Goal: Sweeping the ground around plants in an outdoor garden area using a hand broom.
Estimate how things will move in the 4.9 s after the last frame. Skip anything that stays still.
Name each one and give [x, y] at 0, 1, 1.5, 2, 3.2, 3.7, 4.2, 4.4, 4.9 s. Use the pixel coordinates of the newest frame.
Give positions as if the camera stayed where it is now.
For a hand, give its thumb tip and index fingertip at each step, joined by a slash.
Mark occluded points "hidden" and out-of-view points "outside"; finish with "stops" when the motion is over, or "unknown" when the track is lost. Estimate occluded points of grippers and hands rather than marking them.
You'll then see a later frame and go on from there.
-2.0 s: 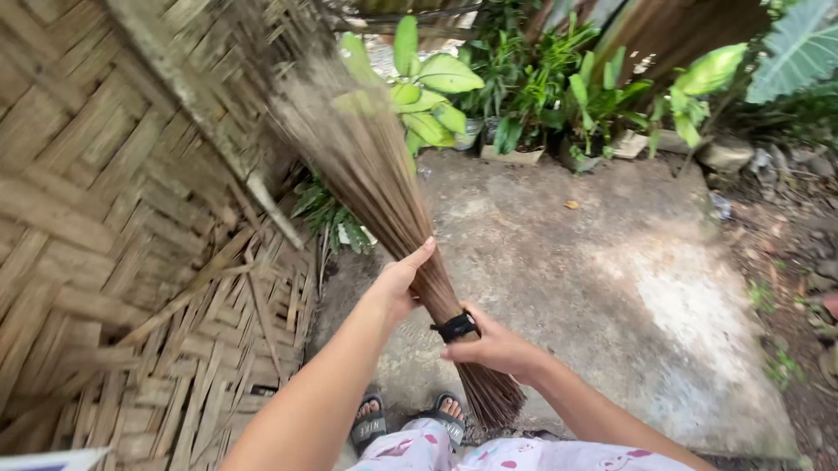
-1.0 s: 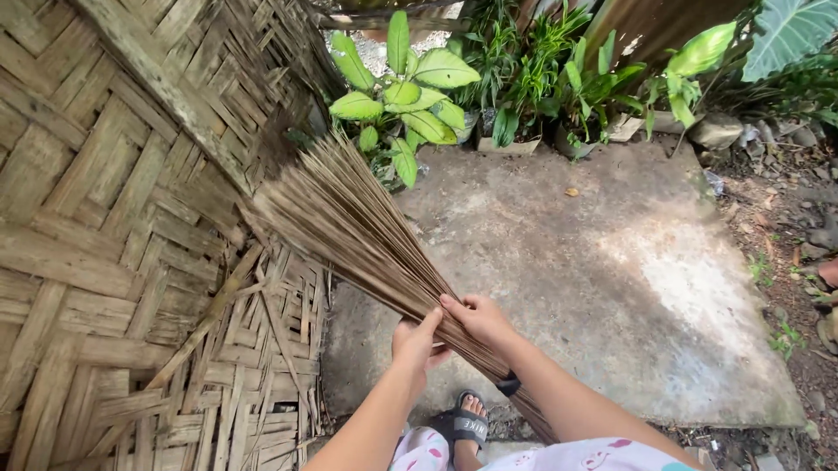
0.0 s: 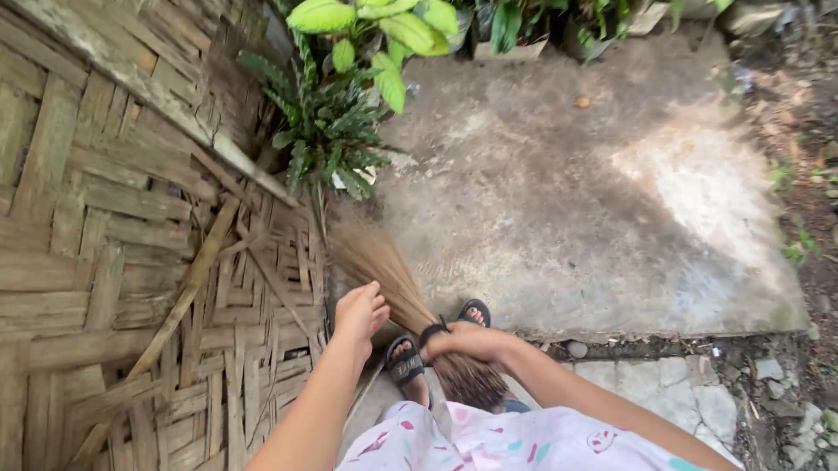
stick hand broom: [412, 314] [571, 206] [423, 165] [502, 126] [453, 56] [590, 52] [579, 79] [635, 57] outside
left hand: [375, 284]/[379, 288] [503, 212]/[502, 216] [417, 172]/[429, 184] [408, 152]/[405, 160] [455, 78]/[454, 88] [495, 61]/[498, 72] [518, 48]/[520, 57] [513, 35]/[516, 46] outside
right hand: [427, 356]/[426, 352] [569, 190]/[562, 198] [420, 162]/[420, 178] [510, 123]/[501, 133] [458, 49]/[453, 60] [601, 48]/[594, 61] [620, 77]/[602, 85] [660, 50]/[645, 59] outside

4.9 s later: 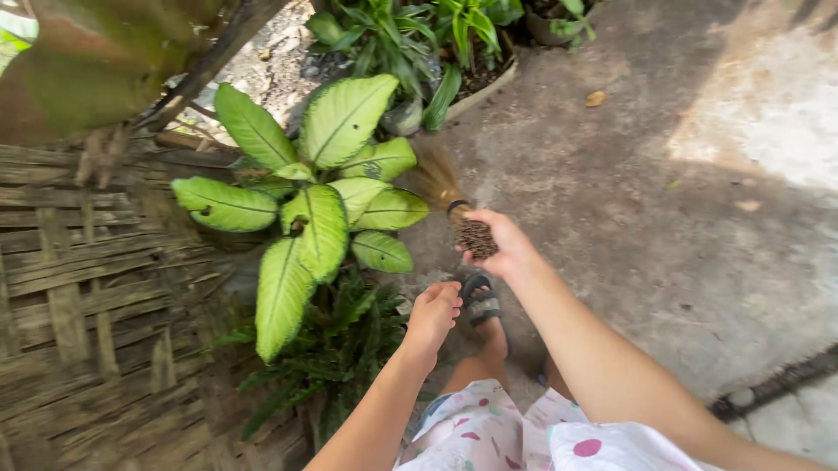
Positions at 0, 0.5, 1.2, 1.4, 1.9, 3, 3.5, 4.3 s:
stick hand broom: [457, 207] [481, 188] [440, 184] [470, 166] [403, 156] [416, 156] [452, 151] [691, 91]
long clear plastic wrapper: [403, 232] [403, 232] [403, 232] [403, 232] [403, 232] [403, 232] [403, 232] [715, 94]
left hand: [453, 291]/[461, 288] [402, 285]/[412, 287] [395, 269]/[404, 268] [397, 269]/[407, 267] [405, 262]/[413, 260] [395, 265]/[404, 263] [445, 244]/[453, 245] [549, 189]/[553, 193]
right hand: [472, 211]/[465, 217] [484, 192]/[476, 200] [456, 188]/[446, 191] [461, 191]/[480, 178] [415, 139]/[406, 150] [434, 147]/[420, 151] [458, 157]/[440, 166] [701, 111]/[685, 117]

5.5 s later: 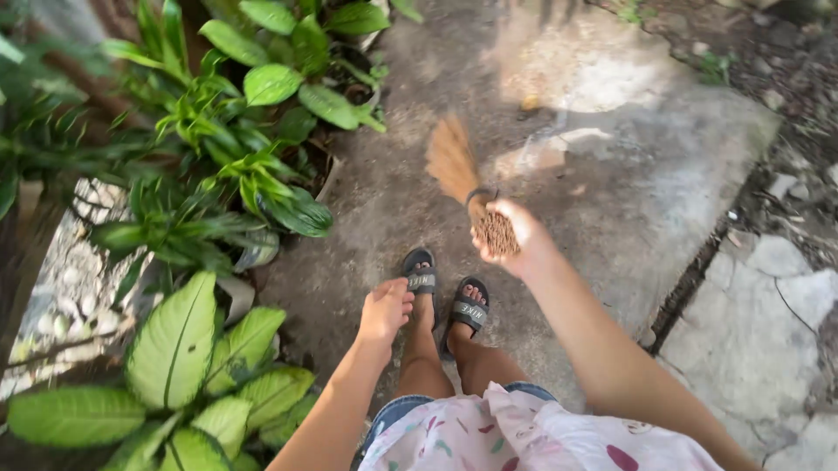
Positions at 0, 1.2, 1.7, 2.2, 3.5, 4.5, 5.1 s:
stick hand broom: [474, 194] [561, 184] [521, 103] hidden [603, 43] [674, 59] [657, 128]
left hand: [401, 285]/[407, 283] [395, 201]/[404, 204] [422, 147]/[423, 144] [453, 19]/outside outside outside outside
right hand: [493, 206]/[487, 214] [605, 159]/[589, 173] [539, 94]/[498, 123] [435, 57]/[411, 39] [627, 40]/[609, 60] [691, 49]/[683, 66] [666, 119]/[655, 121]

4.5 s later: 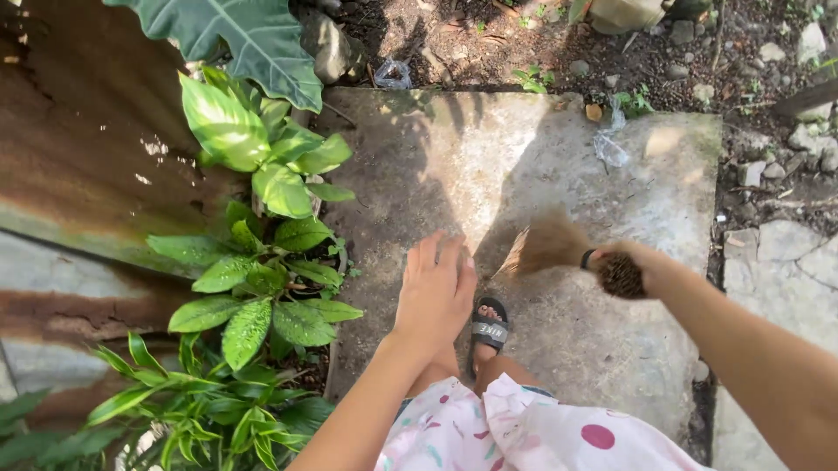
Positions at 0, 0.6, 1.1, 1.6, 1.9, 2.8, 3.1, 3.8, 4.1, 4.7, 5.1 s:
stick hand broom: [585, 258] [600, 342] [606, 222] [675, 249] [679, 177] [756, 60] [757, 17] [553, 107] [510, 84] [382, 86] [368, 0]
long clear plastic wrapper: [610, 137] [610, 137] [610, 137] [610, 137] [610, 137] [629, 90] [673, 76] [661, 86] stops
left hand: [469, 266]/[460, 238] [489, 233]/[485, 202] [484, 213]/[481, 190] [547, 166]/[538, 144] [595, 139]/[577, 120] [623, 137]/[596, 125] [620, 139]/[593, 126] [526, 143]/[504, 127] [478, 115]/[458, 104] [285, 39]/[276, 26] outside
right hand: [597, 249]/[597, 259] [604, 329]/[594, 331] [640, 214]/[615, 209] [705, 239]/[686, 232] [715, 159]/[697, 153] [797, 35]/[768, 60] [748, 39]/[743, 52] [577, 80]/[561, 99] [509, 99]/[509, 108] [396, 69]/[390, 83] [368, 11]/[370, 15]

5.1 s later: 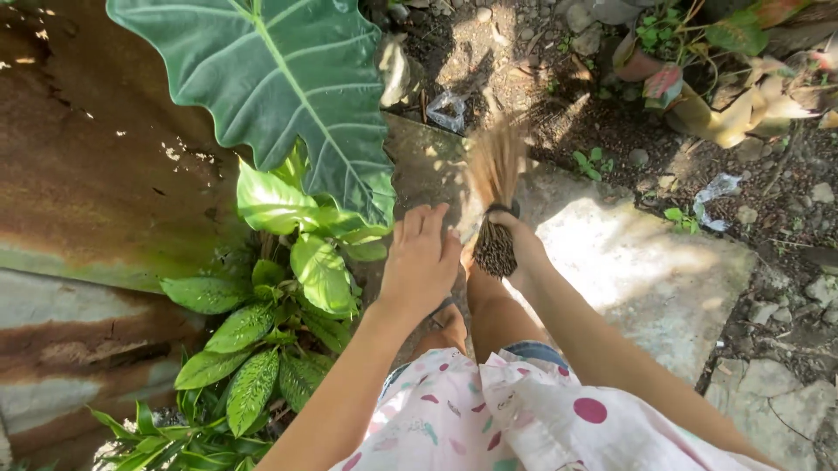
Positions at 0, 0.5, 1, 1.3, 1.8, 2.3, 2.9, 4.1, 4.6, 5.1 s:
stick hand broom: [498, 203] [518, 121] [489, 14] [539, 37] outside outside outside outside outside outside
crumpled clear plastic bag: [446, 110] [446, 110] [475, 79] [503, 48] outside outside [682, 148] stops
left hand: [452, 236]/[441, 207] [489, 93]/[472, 73] outside outside outside outside outside outside outside outside
right hand: [495, 218]/[493, 217] [529, 121]/[522, 128] [494, 19]/[492, 31] [534, 41]/[535, 55] outside outside outside outside outside outside

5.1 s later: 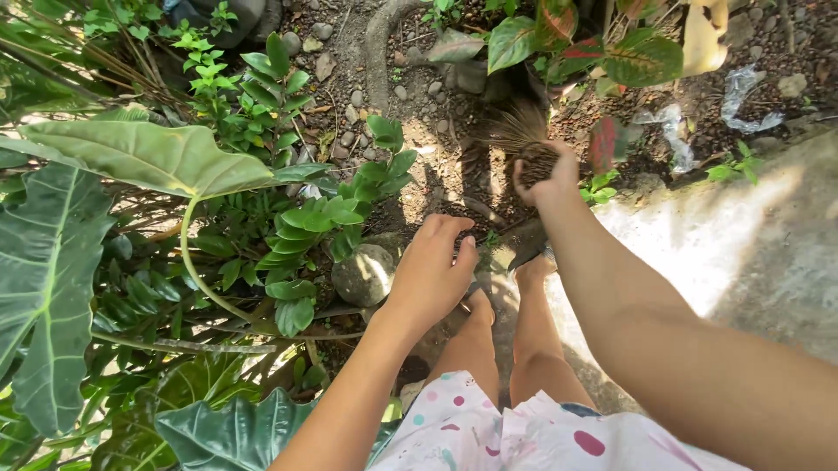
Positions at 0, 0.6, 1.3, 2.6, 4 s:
stick hand broom: [528, 147] [467, 188] [525, 211] [591, 210] outside
left hand: [471, 240]/[469, 223] [507, 258]/[507, 237] [483, 235]/[484, 250] [669, 20]/[615, 11] outside
right hand: [547, 141]/[539, 145] [474, 201]/[465, 214] [526, 229]/[516, 232] [547, 124]/[508, 163] outside

